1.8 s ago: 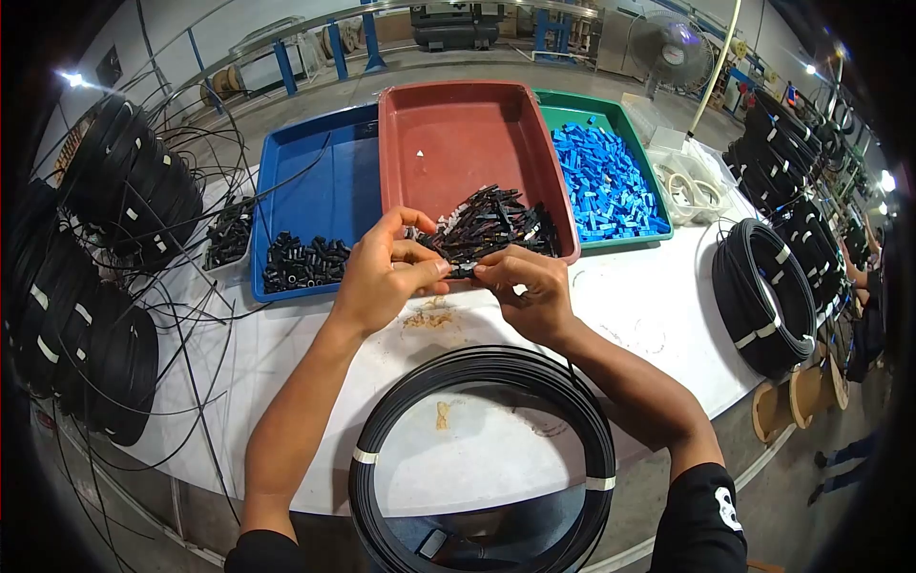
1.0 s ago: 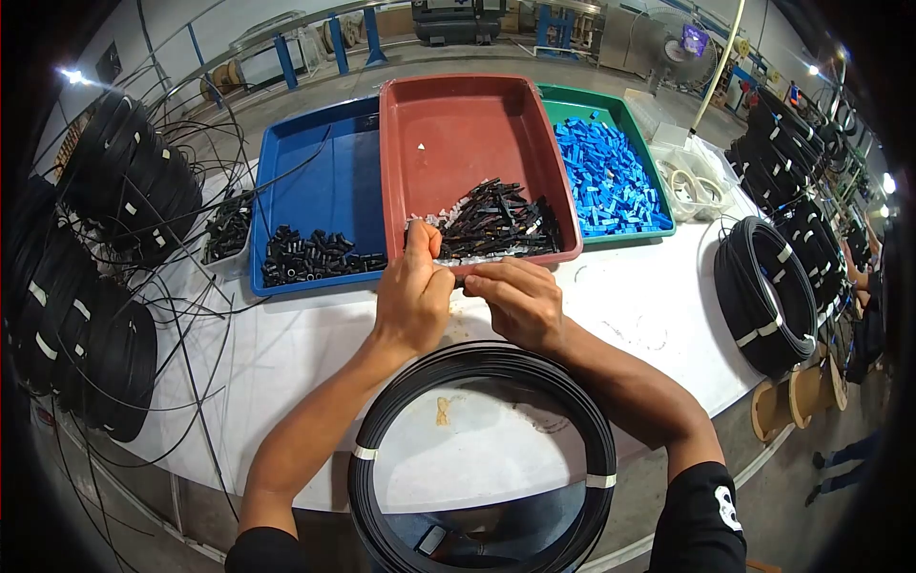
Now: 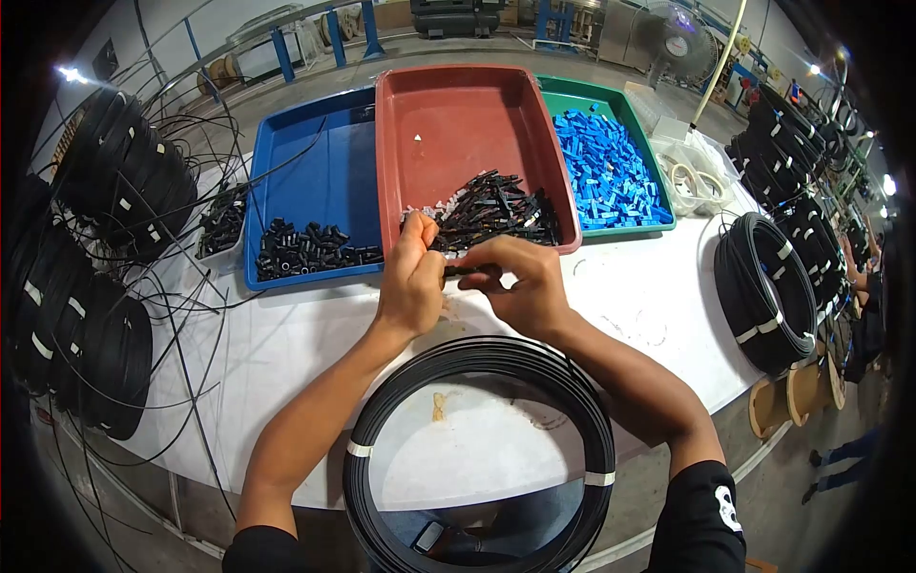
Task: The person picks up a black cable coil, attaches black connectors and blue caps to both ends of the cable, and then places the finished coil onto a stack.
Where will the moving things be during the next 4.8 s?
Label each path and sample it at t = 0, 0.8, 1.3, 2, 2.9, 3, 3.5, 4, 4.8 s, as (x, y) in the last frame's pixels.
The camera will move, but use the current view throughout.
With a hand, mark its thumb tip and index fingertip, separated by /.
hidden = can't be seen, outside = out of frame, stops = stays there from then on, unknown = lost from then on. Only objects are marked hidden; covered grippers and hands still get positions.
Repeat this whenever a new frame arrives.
black connector: (452, 271) (452, 275) (455, 277) (454, 274) (452, 272) (453, 271) (454, 273) (477, 243) (492, 233)
left hand: (432, 254)/(434, 248) (435, 259)/(439, 262) (442, 273)/(446, 256) (440, 257)/(446, 246) (440, 259)/(441, 254) (437, 252)/(443, 252) (440, 255)/(446, 252) (408, 209)/(415, 176) (434, 203)/(450, 187)
right hand: (466, 278)/(460, 260) (469, 271)/(464, 261) (474, 275)/(472, 269) (473, 284)/(466, 267) (476, 272)/(458, 262) (475, 273)/(459, 263) (467, 277)/(459, 265) (503, 250)/(480, 238) (513, 242)/(497, 230)

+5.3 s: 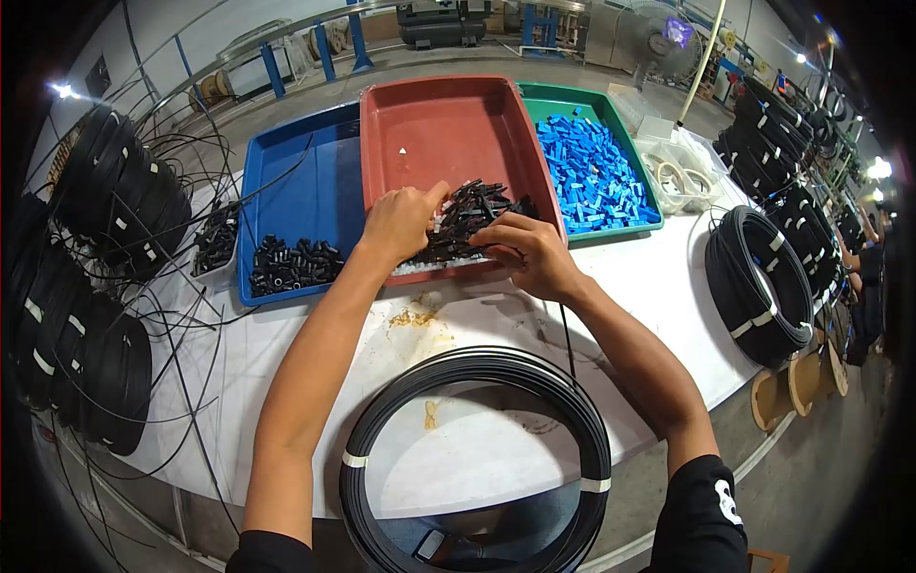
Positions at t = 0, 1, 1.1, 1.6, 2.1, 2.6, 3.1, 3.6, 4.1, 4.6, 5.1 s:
black cable coil with white tape: (475, 467) (473, 468) (474, 468) (474, 467) (474, 468) (474, 468) (475, 469) (475, 470) (476, 470) (487, 475) (501, 440)
black connector: (474, 245) (471, 243) (472, 241) (471, 243) (469, 246) (464, 253) (477, 246) (463, 248) (458, 247) (471, 249) (433, 309)
left hand: (424, 220)/(441, 199) (442, 238)/(419, 195) (441, 240)/(419, 197) (445, 243)/(425, 202) (445, 245)/(427, 208) (446, 258)/(432, 227) (442, 245)/(418, 195) (438, 240)/(404, 212) (438, 238)/(403, 204) (475, 225)/(472, 188) (561, 149)/(557, 143)
right hand: (495, 255)/(477, 241) (490, 251)/(475, 233) (493, 249)/(475, 231) (493, 250)/(476, 235) (497, 253)/(474, 237) (504, 260)/(476, 247) (492, 248)/(485, 234) (491, 250)/(484, 244) (483, 254)/(473, 243) (477, 274)/(467, 263) (461, 320)/(450, 304)

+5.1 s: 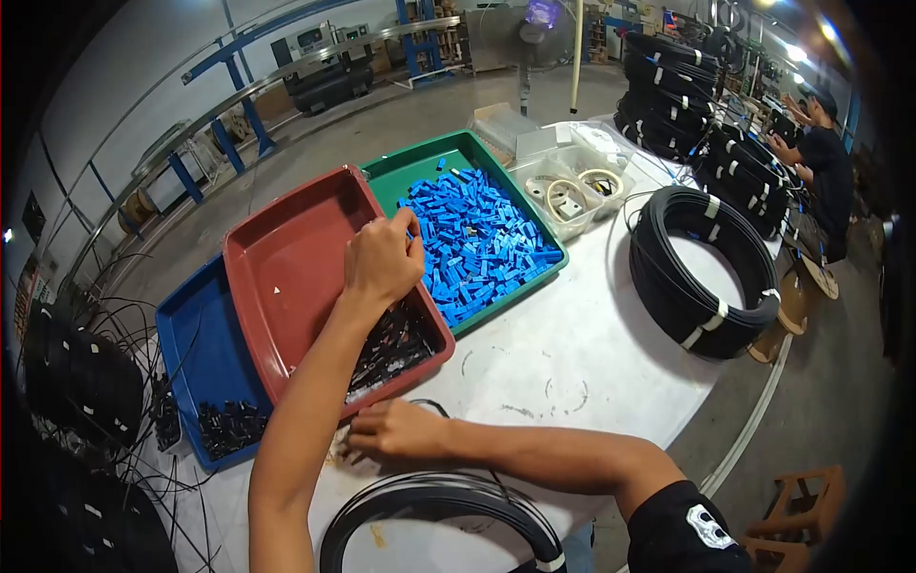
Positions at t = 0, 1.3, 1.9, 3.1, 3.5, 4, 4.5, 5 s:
black cable coil with white tape: (444, 544) (445, 551) (437, 562) (432, 564) (431, 565) (435, 562) (437, 560) (443, 558)
black connector: (343, 450) (350, 459) (347, 424) (350, 436) (348, 445) (358, 450) hidden hidden
blue connector cap: hidden (222, 435) hidden (329, 443) (341, 442) (349, 452) (346, 444) (342, 436)
left hand: (414, 241)/(408, 234) (248, 432)/(195, 394) (322, 427)/(319, 412) (324, 440)/(308, 417) (333, 440)/(315, 414) (346, 455)/(330, 422) (356, 466)/(337, 455) (352, 436)/(328, 423)
right hand: (372, 451)/(357, 440) (368, 457)/(357, 453) (371, 427)/(356, 424) (370, 434)/(359, 435) (372, 440)/(356, 444) (370, 447)/(358, 447) (371, 449)/(363, 446) (384, 423)/(357, 425)

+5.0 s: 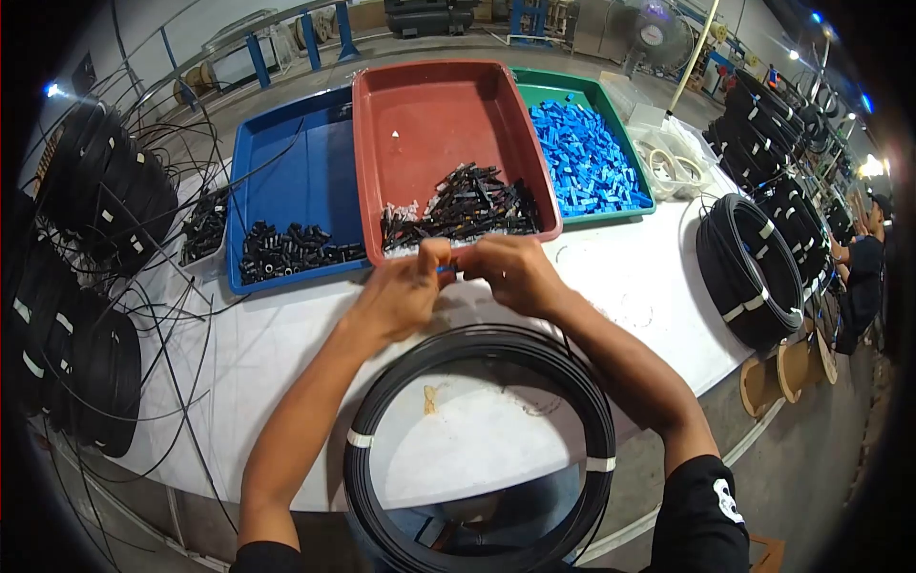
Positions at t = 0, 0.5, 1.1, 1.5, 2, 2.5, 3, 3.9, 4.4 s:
black cable coil with white tape: (479, 450) (478, 459) (492, 470) (468, 470) (468, 480) (469, 487) (469, 503) (487, 471) (784, 266)
blue connector cap: (445, 269) (531, 261) (531, 261) (531, 261) (531, 261) (531, 261) (531, 261) (408, 335) (752, 164)
left hand: (453, 273)/(443, 247) (250, 546)/(238, 524) outside outside outside outside (390, 547)/(312, 546) (415, 549)/(355, 500) (739, 221)/(745, 164)
right hand: (485, 273)/(464, 263) (562, 339)/(575, 289) (596, 438)/(608, 383) (574, 450)/(594, 411) (591, 544)/(620, 494) (484, 569)/(439, 571) (566, 449)/(664, 367) (569, 407)/(577, 340) (826, 305)/(836, 285)

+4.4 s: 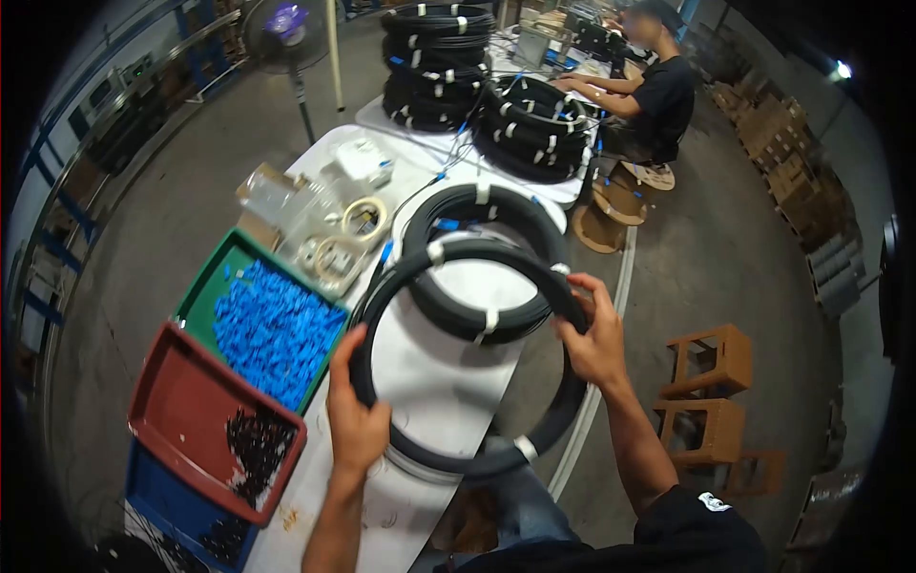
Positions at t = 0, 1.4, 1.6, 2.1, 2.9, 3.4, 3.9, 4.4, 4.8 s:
black cable coil with white tape: (468, 358) (489, 246) stops
blue connector cap: (388, 249) (413, 197) (413, 197) hidden hidden hidden hidden hidden hidden
left hand: (384, 399)/(359, 330) (401, 214)/(384, 206) (408, 225)/(384, 218) (384, 260)/(369, 256) unknown
right hand: (560, 322)/(570, 282) (588, 230)/(590, 242) (596, 252)/(595, 259) (548, 338)/(547, 337) unknown

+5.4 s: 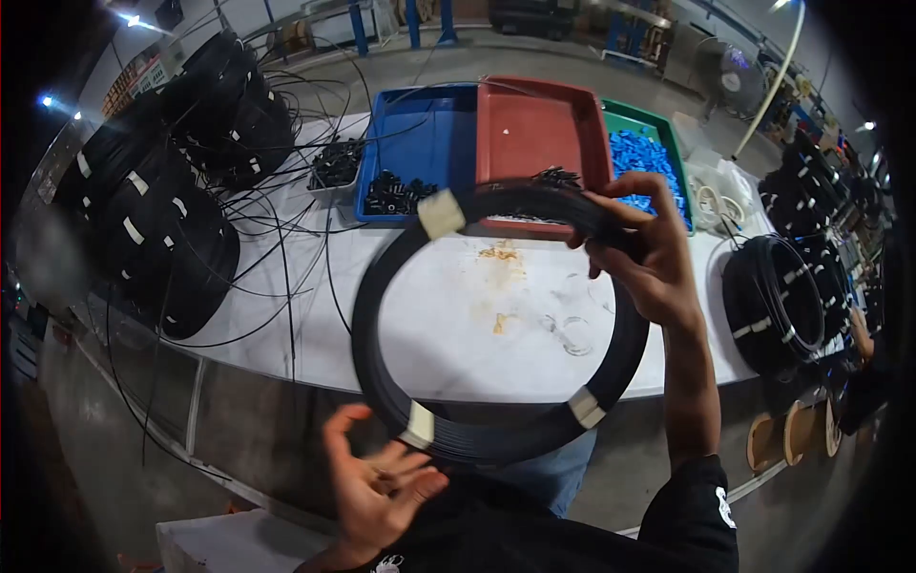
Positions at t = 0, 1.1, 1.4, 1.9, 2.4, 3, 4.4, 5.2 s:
black cable coil with yellowish tape: (499, 324) (530, 364) (526, 370) (517, 360) (510, 320) (509, 326) (506, 333) (501, 327)
left hand: (443, 476)/(364, 411) (527, 493)/(548, 456) (505, 485)/(524, 432) (490, 464)/(526, 436) (511, 446)/(541, 412) (425, 180)/(431, 174) (407, 197)/(414, 185) (407, 168)/(416, 155)
right hand: (590, 246)/(608, 191) (697, 317)/(710, 324) (656, 321)/(669, 318) (623, 318)/(623, 316) (614, 224)/(616, 223) (508, 221)/(506, 214) (478, 255)/(474, 251) (488, 220)/(482, 211)

